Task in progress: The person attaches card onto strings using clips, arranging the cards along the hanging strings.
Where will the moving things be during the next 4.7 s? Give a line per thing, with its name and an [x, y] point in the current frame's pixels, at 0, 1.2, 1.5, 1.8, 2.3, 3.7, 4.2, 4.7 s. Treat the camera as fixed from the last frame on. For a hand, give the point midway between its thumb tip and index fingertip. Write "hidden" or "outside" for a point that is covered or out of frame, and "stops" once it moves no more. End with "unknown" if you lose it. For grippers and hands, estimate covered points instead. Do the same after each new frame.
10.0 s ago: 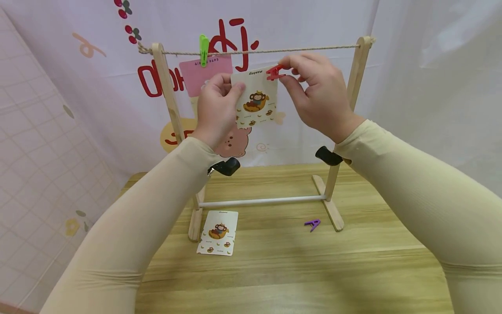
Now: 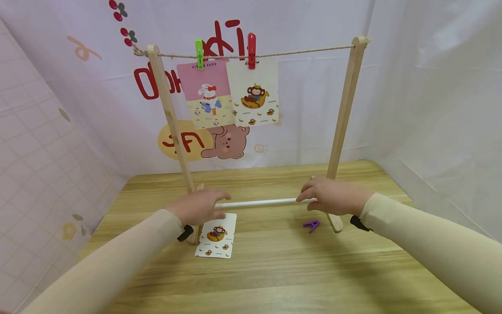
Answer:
white monkey and banana card: [217, 235] [217, 235] [217, 235] [217, 235] [220, 234] [227, 240] [231, 240] [233, 238]
left hand: [228, 209] [225, 231] [225, 230] [225, 231] [221, 227] [228, 228] [232, 223] [235, 214]
right hand: [305, 208] [309, 231] stops

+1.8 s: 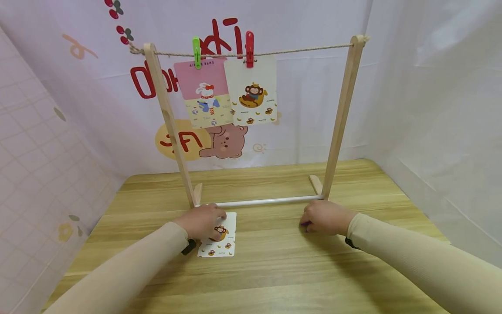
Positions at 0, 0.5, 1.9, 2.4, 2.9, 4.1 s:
white monkey and banana card: [219, 235] [219, 234] [226, 240] [229, 240] [231, 238] [234, 228]
left hand: [223, 231] [220, 227] [226, 228] [231, 223] [233, 214] [236, 204]

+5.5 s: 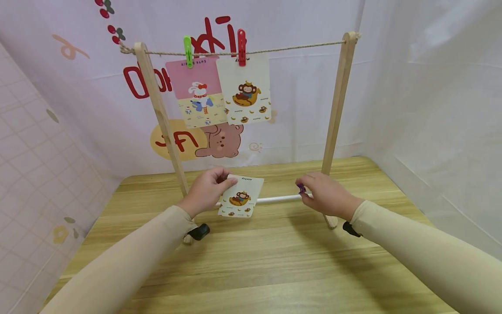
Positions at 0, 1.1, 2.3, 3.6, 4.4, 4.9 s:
white monkey and banana card: [241, 196] [251, 179] [270, 156] [288, 146] [291, 121] [291, 101]
purple clip: [301, 188] [300, 173] [306, 147] [314, 123] [318, 85] [315, 55]
left hand: [236, 181] [245, 171] [265, 146] [284, 134] [285, 106] [283, 88]
right hand: [301, 193] [301, 174] [307, 148] [317, 121] [320, 82] [320, 51]

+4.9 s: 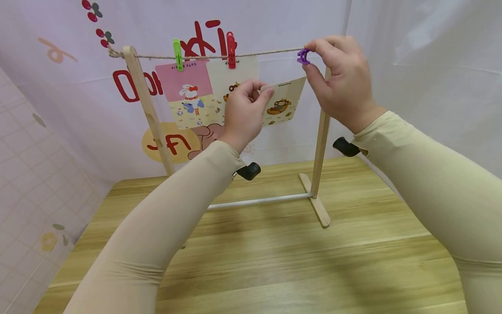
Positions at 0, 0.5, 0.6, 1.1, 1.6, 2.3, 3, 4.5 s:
white monkey and banana card: [281, 102] [282, 93] [282, 92] [281, 87] [282, 85] [279, 83] [280, 81] [279, 72]
purple clip: [303, 57] [297, 48] [296, 48] [292, 51] [292, 55] [289, 62] stops
left hand: [273, 89] [275, 78] [275, 76] [273, 73] [270, 71] [270, 70] stops
right hand: [307, 53] [300, 43] [299, 44] [292, 48] [293, 52] [289, 60] stops

